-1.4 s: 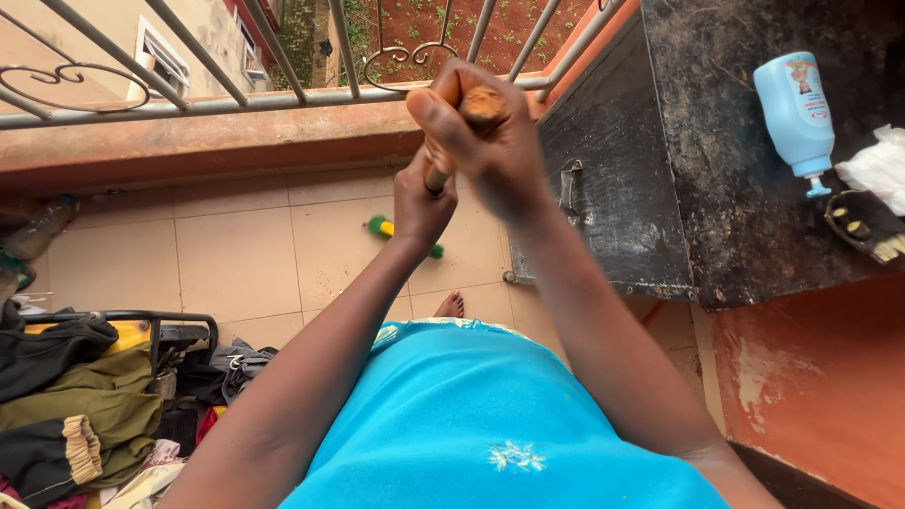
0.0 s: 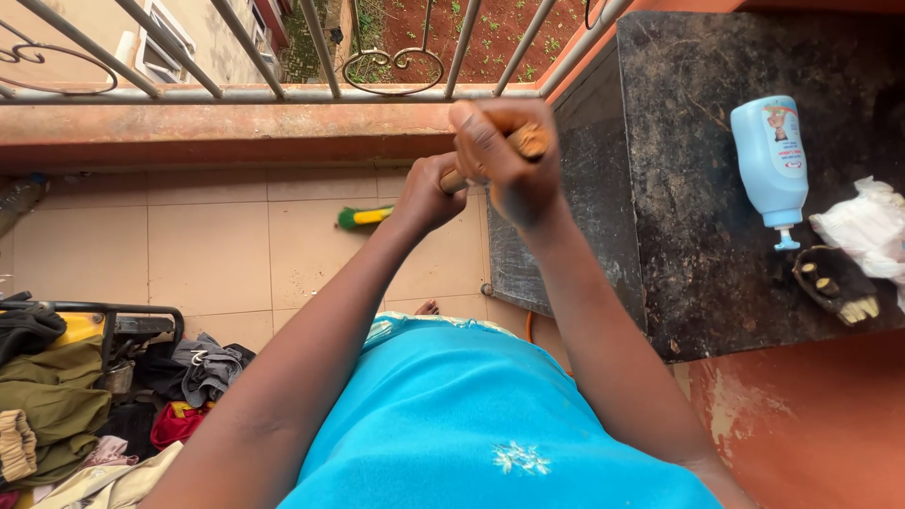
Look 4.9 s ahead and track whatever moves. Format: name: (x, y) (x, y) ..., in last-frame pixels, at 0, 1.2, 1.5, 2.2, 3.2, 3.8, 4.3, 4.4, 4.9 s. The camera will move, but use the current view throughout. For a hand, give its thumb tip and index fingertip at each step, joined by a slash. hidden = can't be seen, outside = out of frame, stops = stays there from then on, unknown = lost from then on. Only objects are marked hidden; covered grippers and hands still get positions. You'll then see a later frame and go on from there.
green and yellow broom with wooden handle: (445, 185) (426, 163) (461, 164) (512, 166) (529, 173) (532, 180) (542, 201) (546, 199) (544, 210)
left hand: (465, 184)/(473, 173) (442, 155)/(429, 144) (476, 170)/(474, 157) (517, 175)/(519, 160) (552, 185)/(531, 179) (532, 188)/(535, 177) (538, 208)/(531, 205) (542, 205)/(538, 200) (539, 221)/(538, 208)
right hand: (460, 112)/(483, 164) (445, 126)/(464, 164) (462, 114)/(470, 156) (540, 113)/(545, 164) (579, 100)/(582, 161) (583, 121)/(581, 179) (610, 114)/(614, 186) (630, 108)/(626, 185) (622, 126)/(622, 196)

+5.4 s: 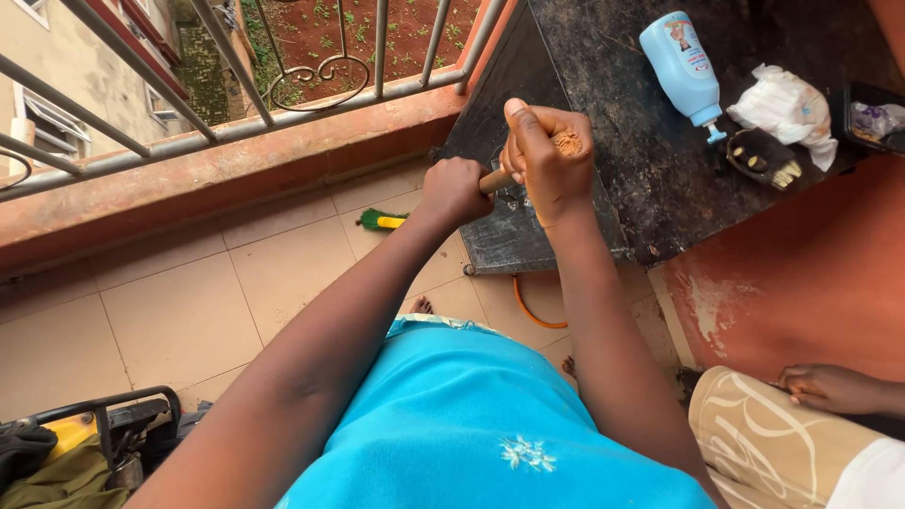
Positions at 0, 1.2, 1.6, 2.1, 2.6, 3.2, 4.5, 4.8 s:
green and yellow broom with wooden handle: (482, 185) (465, 221) (452, 220) (445, 219) (473, 239) (463, 224) (543, 205) (549, 204)
left hand: (486, 196)/(484, 188) (471, 224)/(468, 219) (460, 225)/(453, 223) (453, 223)/(450, 219) (475, 242)/(469, 237) (476, 226)/(471, 223) (543, 203)/(522, 213) (539, 200)/(524, 211)
right hand: (515, 97)/(530, 160) (491, 135)/(509, 200) (464, 139)/(483, 199) (449, 155)/(471, 210) (509, 159)/(528, 223) (481, 220)/(500, 245) (587, 116)/(600, 167) (616, 112)/(620, 166)

